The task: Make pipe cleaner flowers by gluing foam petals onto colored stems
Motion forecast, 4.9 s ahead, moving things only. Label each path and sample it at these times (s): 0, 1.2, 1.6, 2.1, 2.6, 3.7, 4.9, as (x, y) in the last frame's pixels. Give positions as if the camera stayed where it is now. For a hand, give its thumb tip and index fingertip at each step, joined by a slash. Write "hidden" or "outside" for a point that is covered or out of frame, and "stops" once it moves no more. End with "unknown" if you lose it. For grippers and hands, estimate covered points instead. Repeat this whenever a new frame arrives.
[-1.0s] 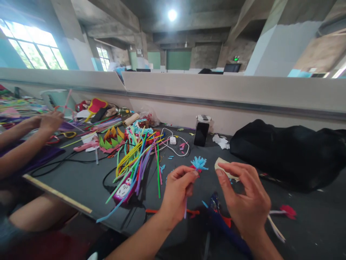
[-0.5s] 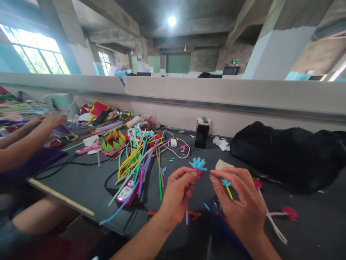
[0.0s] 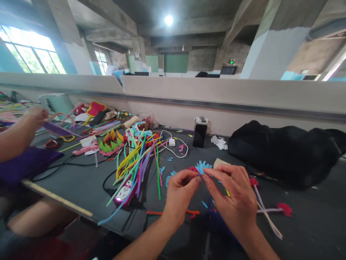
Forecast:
blue flower with purple stem: (201, 172) (184, 168) (177, 161) (174, 157) (175, 159) (199, 172) (200, 174)
left hand: (203, 177)/(202, 179) (184, 168)/(188, 171) (178, 163)/(181, 164) (175, 160)/(178, 162) (175, 161)/(179, 165) (199, 176)/(199, 178) (203, 179)/(203, 182)
right hand: (209, 176)/(206, 170) (194, 204)/(192, 204) (197, 202)/(195, 204) (182, 191)/(181, 193) (176, 187)/(173, 190) (208, 175)/(207, 172) (207, 172)/(208, 170)

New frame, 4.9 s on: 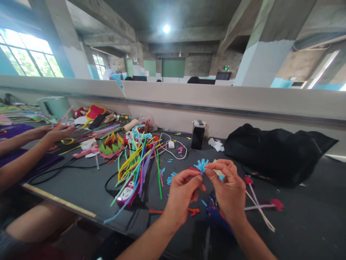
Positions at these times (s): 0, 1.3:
blue flower with purple stem: (201, 171) (190, 164)
left hand: (203, 175)/(203, 179) (190, 165)/(191, 169)
right hand: (207, 169)/(207, 168) (218, 166)/(217, 161)

